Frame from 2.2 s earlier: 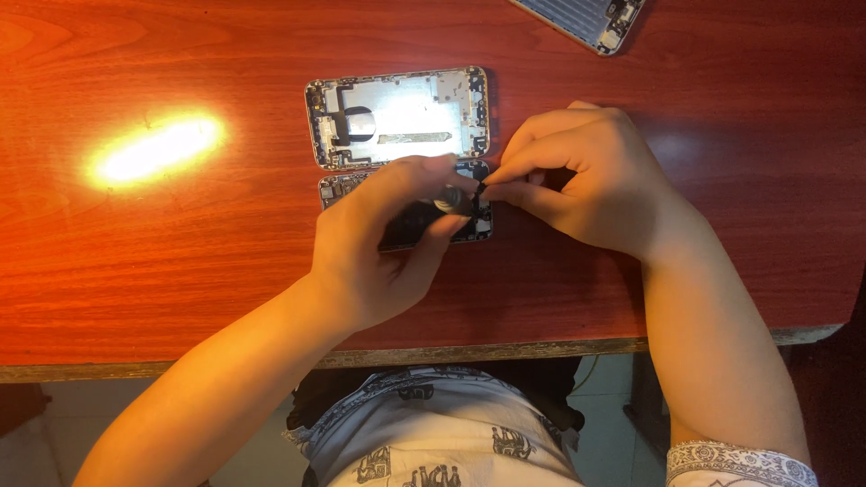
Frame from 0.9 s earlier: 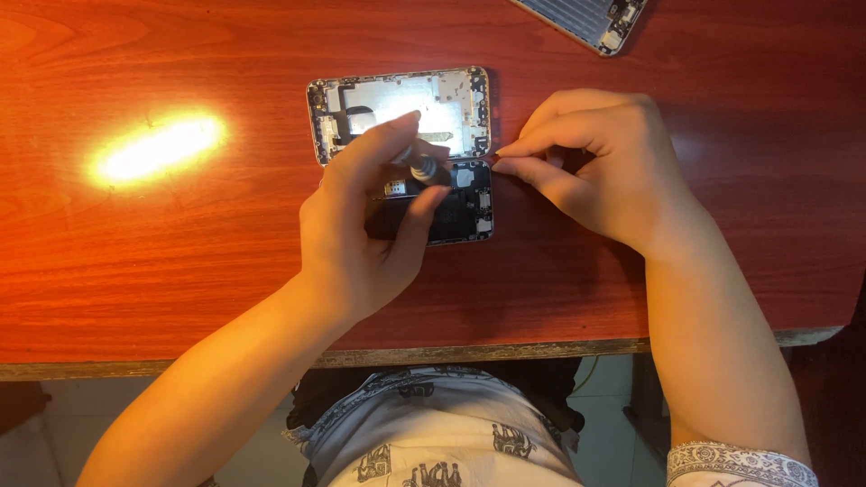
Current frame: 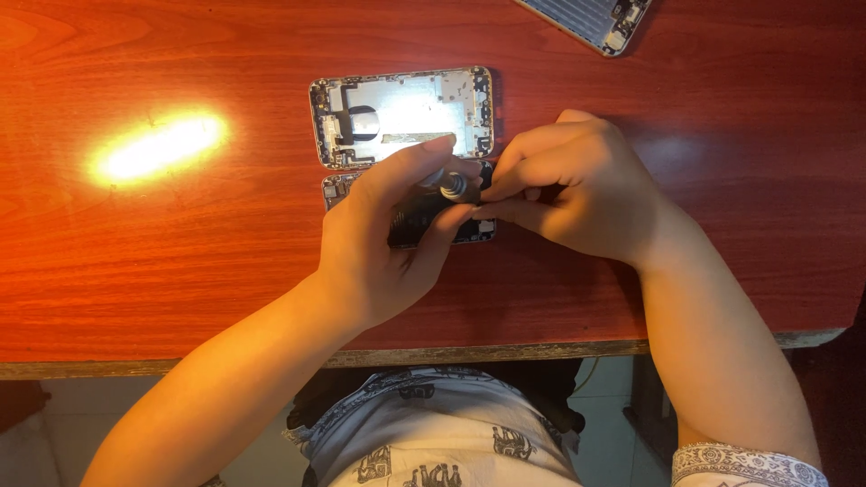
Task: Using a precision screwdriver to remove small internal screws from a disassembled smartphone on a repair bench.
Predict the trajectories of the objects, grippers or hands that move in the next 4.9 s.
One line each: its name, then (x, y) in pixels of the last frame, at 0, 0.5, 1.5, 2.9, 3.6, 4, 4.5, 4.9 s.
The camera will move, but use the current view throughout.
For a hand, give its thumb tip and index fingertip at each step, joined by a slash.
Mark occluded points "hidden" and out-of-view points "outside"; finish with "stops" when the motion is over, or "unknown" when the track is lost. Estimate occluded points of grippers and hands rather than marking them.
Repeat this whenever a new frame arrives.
metal precision screwdriver: (453, 187) (444, 187) (448, 214) (490, 246) (454, 217) (452, 204) (432, 190) (452, 189)
left hand: (459, 206)/(438, 146) (456, 212)/(420, 154) (456, 228)/(457, 203) (446, 256)/(526, 257) (456, 236)/(445, 197) (460, 220)/(444, 171) (445, 209)/(413, 155) (460, 207)/(448, 162)
right hand: (472, 218)/(491, 209) (487, 188)/(495, 192) (485, 179)/(489, 182) (502, 191)/(507, 196) (489, 192)/(498, 194) (483, 219)/(487, 213) (489, 188)/(490, 188) (478, 175)/(494, 184)

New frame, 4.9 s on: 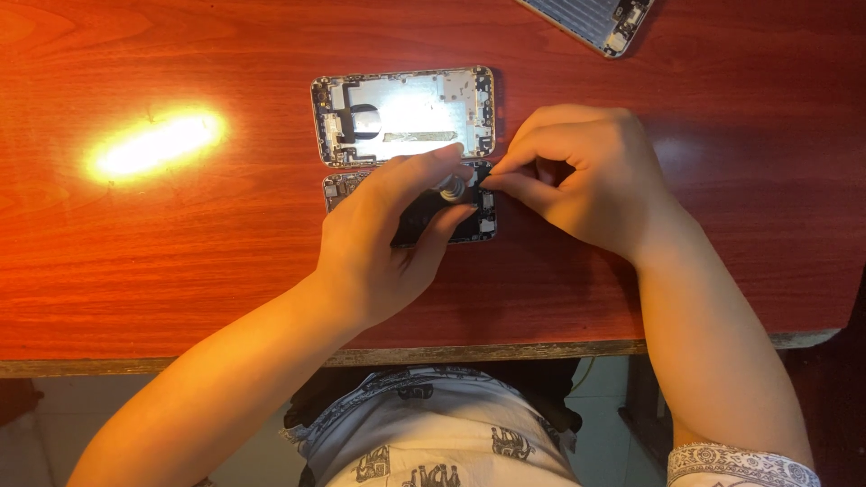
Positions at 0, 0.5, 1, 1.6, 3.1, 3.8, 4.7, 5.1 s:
metal precision screwdriver: (453, 188) (466, 194) (483, 204) hidden hidden hidden (485, 260) (480, 249)
left hand: (460, 206)/(449, 160) (461, 200)/(472, 168) (445, 204)/(518, 206) (462, 197)/(505, 185) (478, 242)/(483, 212) (477, 238)/(492, 218) (478, 264)/(519, 277) (432, 260)/(508, 267)
right hand: (478, 174)/(495, 184) (479, 184)/(504, 190) (482, 185)/(498, 192) (490, 190)/(504, 194) (488, 179)/(493, 189) (494, 194)/(493, 197) (490, 194)/(502, 201) (481, 194)/(508, 202)

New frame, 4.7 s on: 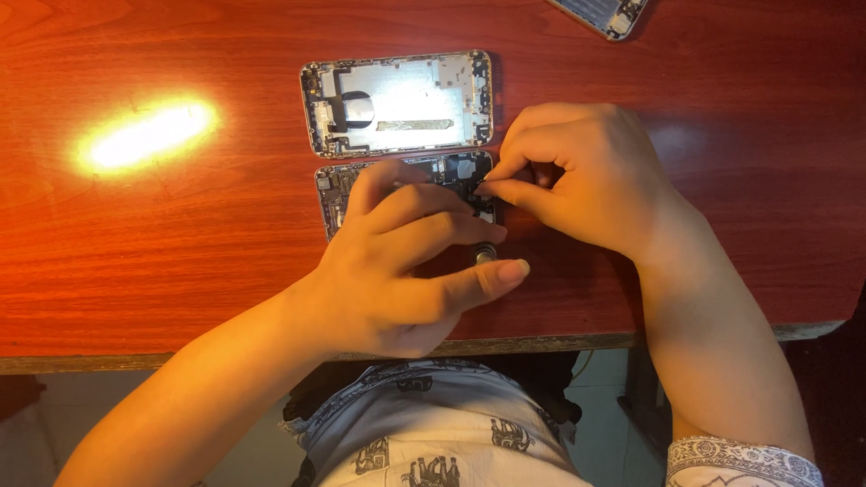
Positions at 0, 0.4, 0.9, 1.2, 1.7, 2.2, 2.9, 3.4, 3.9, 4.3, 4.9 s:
metal precision screwdriver: (483, 253) (478, 241) (478, 241) (467, 229) (451, 211) (431, 203) outside outside outside (376, 31) (392, 57)
left hand: (476, 257)/(519, 271) (428, 253)/(507, 260) (450, 239)/(511, 249) (481, 239)/(501, 230) (456, 224)/(447, 184) (443, 225)/(414, 190) outside (338, 6)/outside (350, 22)/outside (392, 72)/outside (406, 100)/outside
right hand: (488, 184)/(501, 191) (479, 183)/(507, 192) (481, 183)/(503, 190) (488, 180)/(495, 190) (487, 185)/(485, 188) (480, 200)/(481, 196) (400, 92)/(424, 97) (394, 117)/(419, 93) outside/(516, 52) (475, 14)/(491, 32) (463, 32)/(466, 45)

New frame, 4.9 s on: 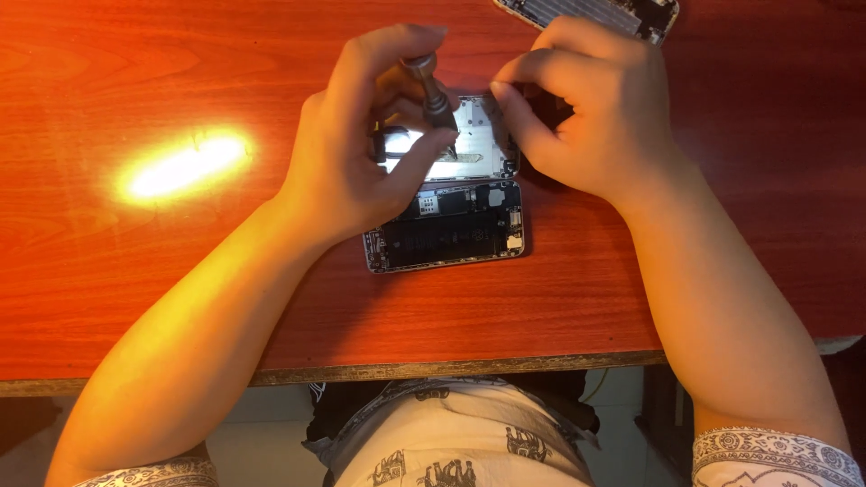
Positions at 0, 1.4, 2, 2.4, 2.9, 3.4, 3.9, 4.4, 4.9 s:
metal precision screwdriver: (436, 103) (412, 84) (412, 89) (428, 106) (443, 124) (445, 126) (457, 140) (458, 137) (513, 180)
left hand: (445, 138)/(428, 47) (433, 117)/(385, 36) (430, 122)/(389, 26) (439, 129)/(413, 53) (444, 146)/(439, 78) (445, 147)/(440, 81) (455, 143)/(473, 100) (463, 146)/(471, 93) (511, 198)/(522, 142)
right hand: (495, 79)/(497, 89) (444, 158)/(459, 145) (442, 161)/(454, 137) (446, 154)/(456, 146) (446, 158)/(466, 152) (447, 160)/(470, 154) (454, 159)/(488, 165) (459, 160)/(482, 161) (536, 173)/(555, 177)

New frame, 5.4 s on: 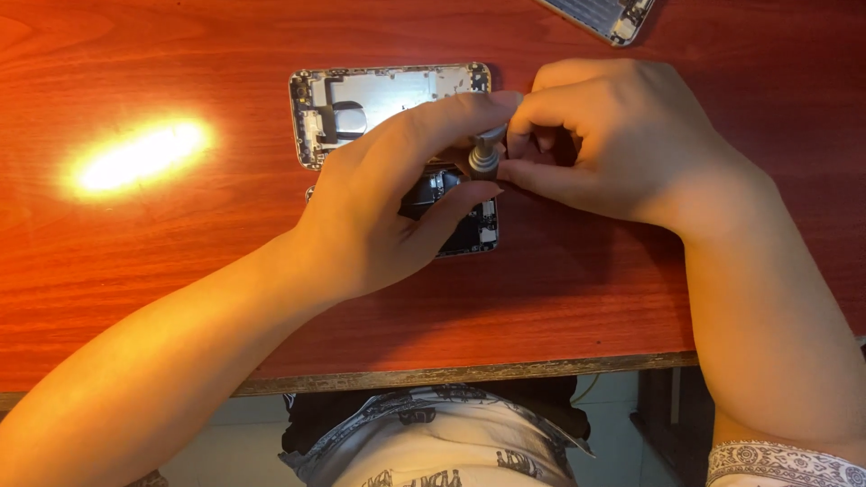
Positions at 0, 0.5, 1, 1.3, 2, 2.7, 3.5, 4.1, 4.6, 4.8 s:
metal precision screwdriver: (483, 157) (487, 159) hidden hidden hidden hidden hidden (366, 39) (402, 71) (445, 106)
left hand: (484, 179)/(498, 108) (481, 183)/(502, 111) (537, 220)/(541, 210) (500, 175)/(534, 211) (543, 195)/(544, 240) (540, 226)/(531, 242) (529, 218)/(565, 188) (390, 74)/outside (433, 102)/(388, 7) (463, 138)/(444, 40)
right hand: (516, 164)/(526, 163) (515, 161)/(528, 160) (514, 162)/(533, 166) (521, 164)/(526, 164) (507, 163)/(536, 166) (505, 166)/(538, 169) (529, 175)/(527, 165) (506, 155)/(521, 142) (476, 162)/(475, 137) (469, 173)/(463, 153)

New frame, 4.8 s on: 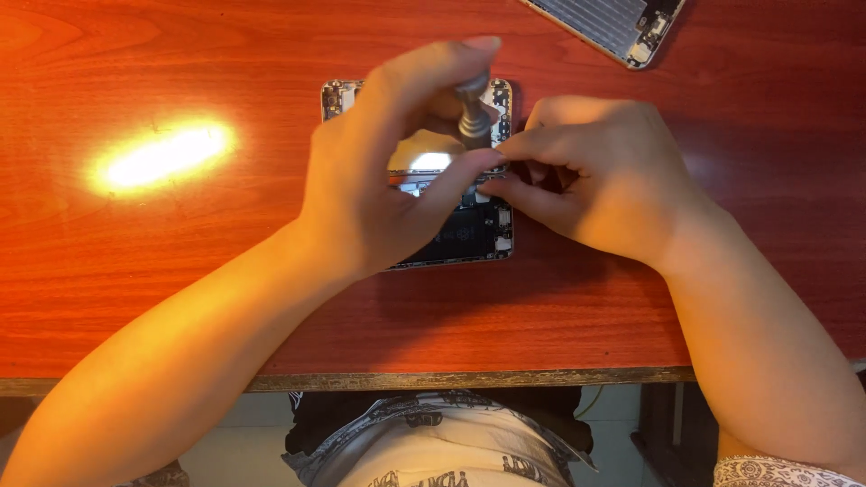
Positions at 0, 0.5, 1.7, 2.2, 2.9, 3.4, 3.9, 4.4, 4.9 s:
metal precision screwdriver: (474, 119) (489, 132) (508, 189) (520, 195) hidden hidden hidden hidden (509, 181)
left hand: (488, 150)/(478, 59) (498, 151)/(498, 74) (513, 213)/(523, 146) (526, 215)/(546, 163) (528, 232)/(553, 272) (562, 242)/(550, 264) (522, 210)/(558, 263) (571, 278)/(566, 293) (509, 190)/(552, 163)
right hand: (489, 184)/(484, 165) (493, 170)/(536, 181) (532, 173)/(578, 185) (536, 179)/(574, 184) (526, 182)/(555, 191) (538, 184)/(558, 193) (531, 180)/(555, 181) (541, 181)/(560, 185) (529, 191)/(573, 180)

